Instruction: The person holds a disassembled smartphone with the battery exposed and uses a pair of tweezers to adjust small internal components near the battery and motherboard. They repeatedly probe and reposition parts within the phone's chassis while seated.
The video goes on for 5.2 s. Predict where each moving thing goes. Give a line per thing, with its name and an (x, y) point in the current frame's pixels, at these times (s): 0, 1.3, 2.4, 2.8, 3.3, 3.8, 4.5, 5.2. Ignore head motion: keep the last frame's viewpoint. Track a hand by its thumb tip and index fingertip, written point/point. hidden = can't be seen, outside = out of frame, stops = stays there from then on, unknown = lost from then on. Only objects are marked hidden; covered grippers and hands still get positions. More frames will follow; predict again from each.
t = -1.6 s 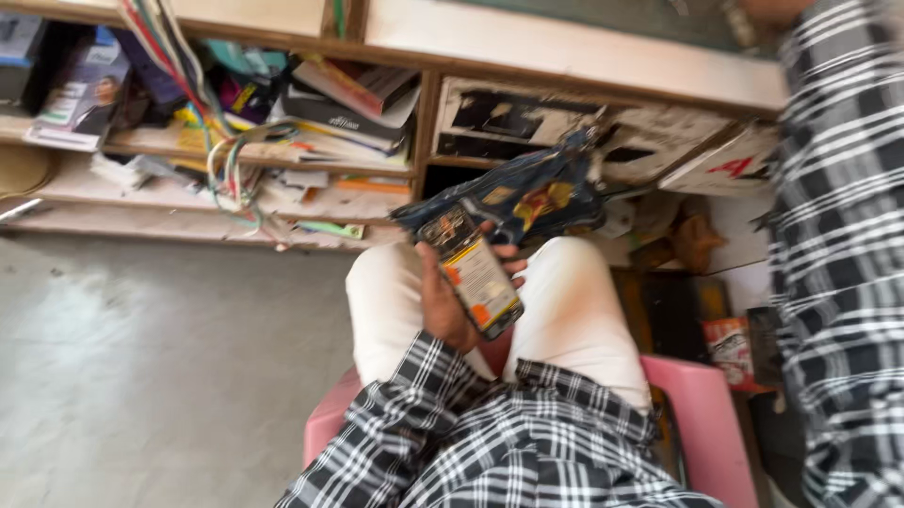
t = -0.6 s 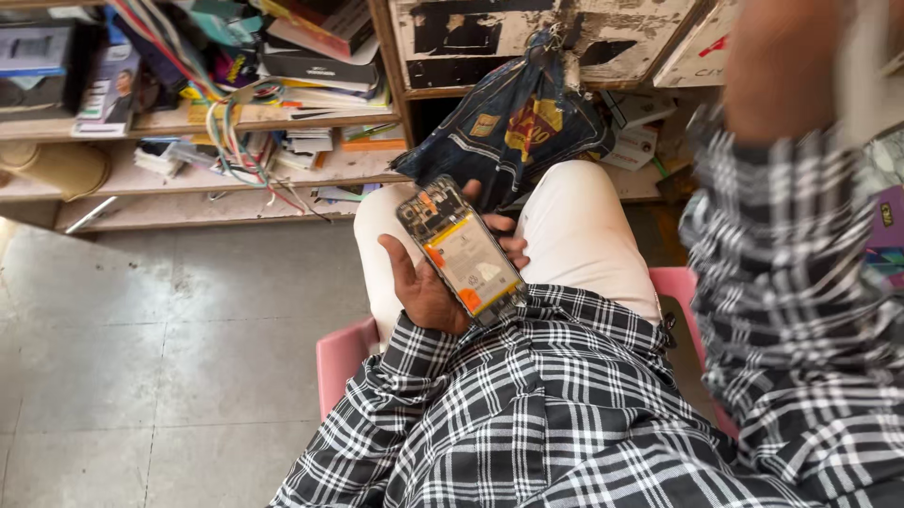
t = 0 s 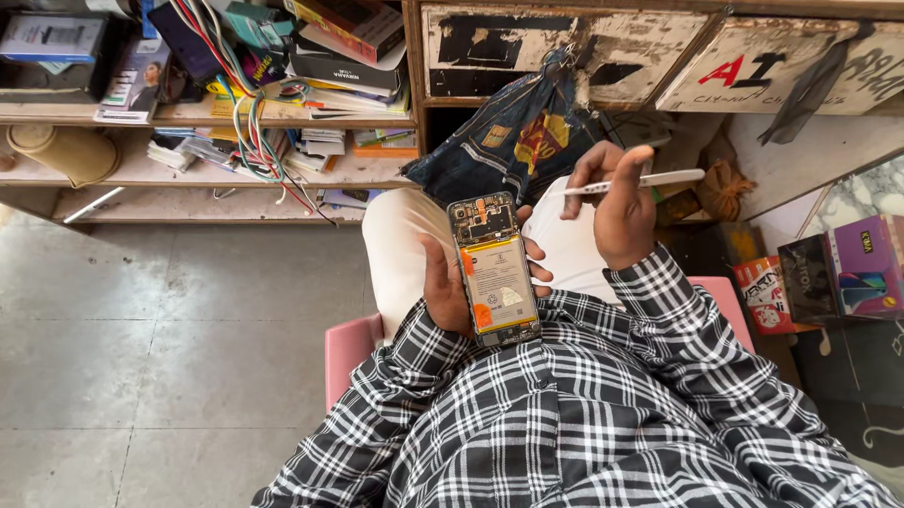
disassembled smartphone with exposed battery: (493, 270) (487, 263) (465, 250) (466, 251) (465, 252) (465, 250) (426, 231) (200, 256)
metal tweezers: (634, 182) (589, 197) (641, 35) outside hidden hidden outside outside
left hand: (415, 232)/(521, 210) (419, 224)/(517, 210) (415, 222)/(475, 193) (410, 227)/(476, 193) (401, 230)/(474, 192) (400, 230)/(477, 193) (370, 210)/(421, 173) (128, 271)/(156, 219)
right hand: (643, 157)/(582, 181) (536, 200)/(555, 155) (600, 59)/(611, 94) outside unknown

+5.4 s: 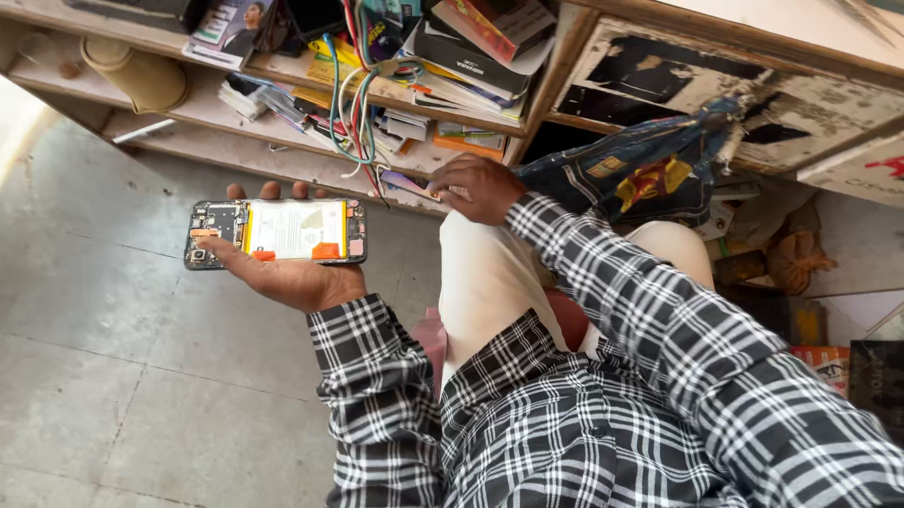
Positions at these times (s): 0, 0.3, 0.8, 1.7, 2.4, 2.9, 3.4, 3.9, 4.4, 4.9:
disassembled smartphone with exposed battery: (275, 233) (284, 232) (291, 237) (302, 231) (304, 224) (303, 222) (302, 220) stops
red charging cable: (367, 152) (367, 152) (353, 147) (432, 168) (434, 166) (436, 170) (436, 165) (440, 163) stops
left hand: (197, 248)/(230, 193) (207, 251)/(238, 192) (215, 254)/(249, 197) (225, 239)/(263, 187) (250, 218)/(249, 186) (261, 207)/(244, 183) (269, 200)/(242, 180) (287, 190)/(244, 174) (292, 181)/(249, 164) (292, 179)/(252, 163)
right hand: (432, 196)/(427, 190) (378, 192)/(370, 175) (326, 182)/(341, 178) (422, 208)/(423, 209) (420, 203)/(420, 196) stops

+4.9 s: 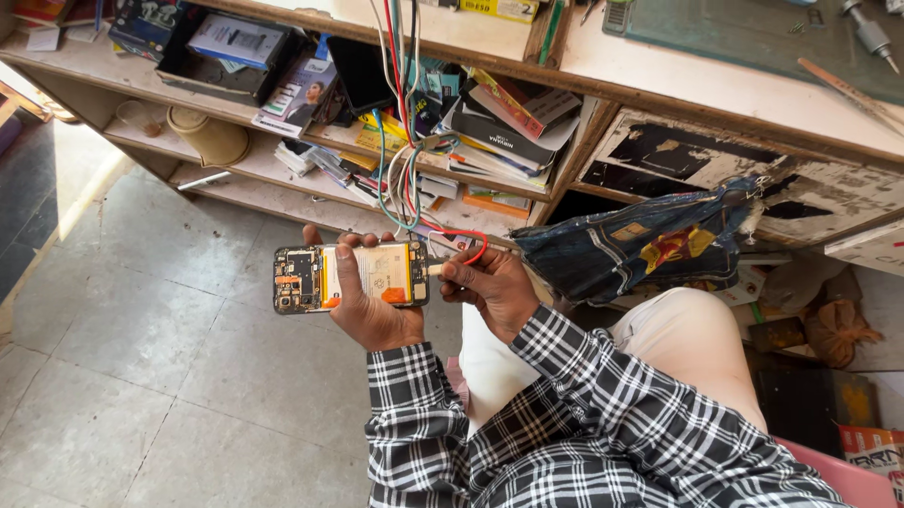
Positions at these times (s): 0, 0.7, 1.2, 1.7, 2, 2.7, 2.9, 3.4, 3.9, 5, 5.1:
red charging cable: (480, 238) (470, 243) (469, 242) (475, 238) (470, 239) (472, 238) (469, 238) (467, 240) (474, 237) (460, 251) (460, 250)
left hand: (342, 248)/(308, 230) (327, 261)/(308, 239) (321, 264)/(308, 242) (331, 255)/(306, 233) (322, 263)/(297, 240) (324, 263)/(299, 238) (317, 265)/(299, 239) (316, 266)/(296, 241) (324, 259)/(301, 233) (334, 257)/(312, 225) (339, 257)/(319, 223)
right hand: (454, 267)/(451, 263) (444, 281)/(444, 280) (443, 283)/(442, 281) (451, 275)/(447, 273) (445, 280)/(441, 280) (449, 275)/(446, 273) (445, 281)/(441, 279) (440, 285)/(439, 283) (449, 275)/(446, 273) (451, 290)/(471, 270) (447, 296)/(454, 272)

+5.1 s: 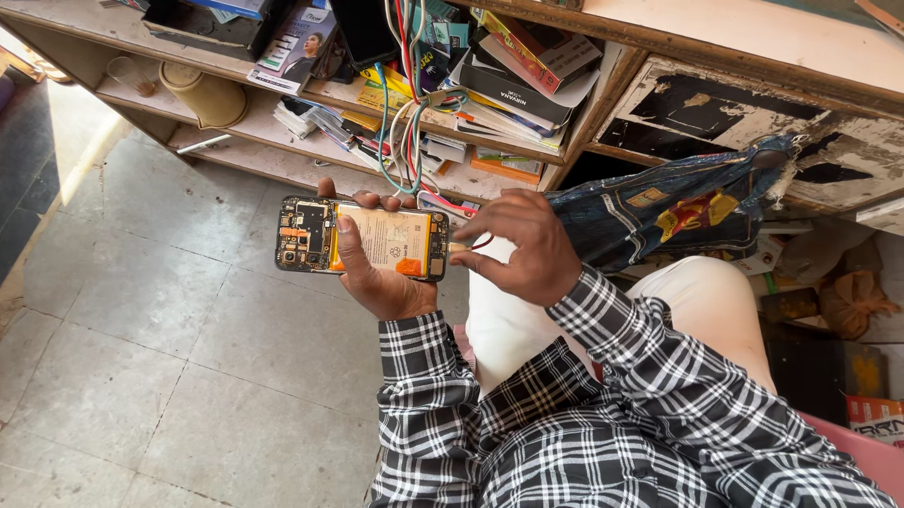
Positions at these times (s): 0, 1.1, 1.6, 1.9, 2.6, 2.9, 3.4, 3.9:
left hand: (342, 222)/(320, 186) (356, 209)/(339, 175) (351, 213)/(341, 177) (346, 215)/(342, 179) (347, 215)/(343, 179) (338, 222)/(335, 182) (340, 218)/(337, 175) (339, 223)/(337, 182)

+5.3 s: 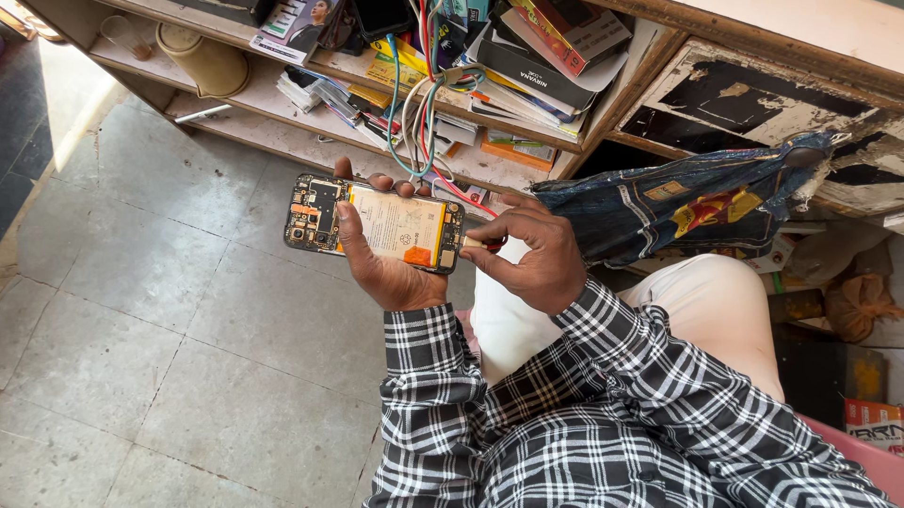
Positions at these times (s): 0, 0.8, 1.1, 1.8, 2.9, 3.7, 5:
left hand: (342, 209)/(341, 165) (358, 198)/(339, 151) (345, 202)/(339, 153) (352, 192)/(352, 150) (352, 193)/(357, 151) (355, 196)/(356, 156) (352, 197)/(359, 160)

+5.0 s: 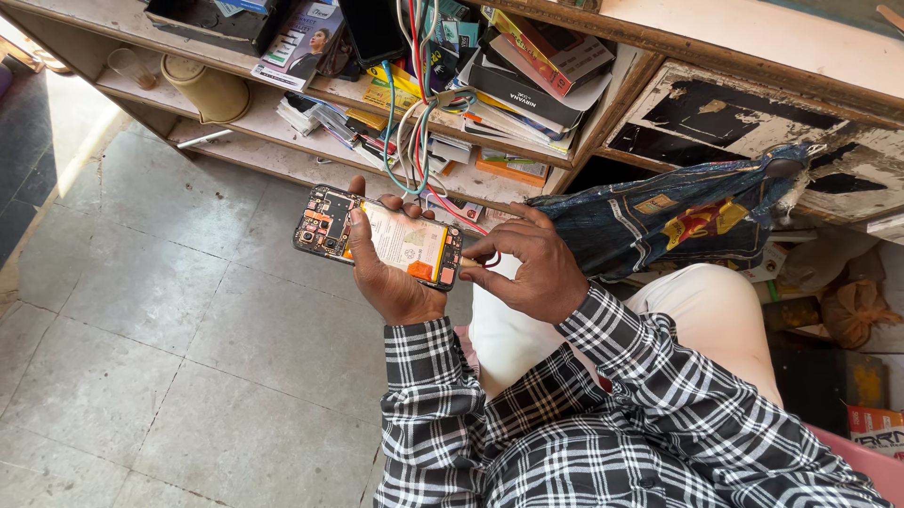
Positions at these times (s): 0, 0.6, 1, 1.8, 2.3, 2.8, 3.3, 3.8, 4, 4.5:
right hand: (466, 279)/(469, 260) (466, 278)/(469, 263) (466, 278)/(469, 263) (466, 278)/(471, 264) (473, 262)/(478, 252) (624, 149)/(633, 148) (720, 156)/(738, 148) (701, 182)/(723, 182) (697, 178)/(723, 169) (697, 171)/(724, 166)

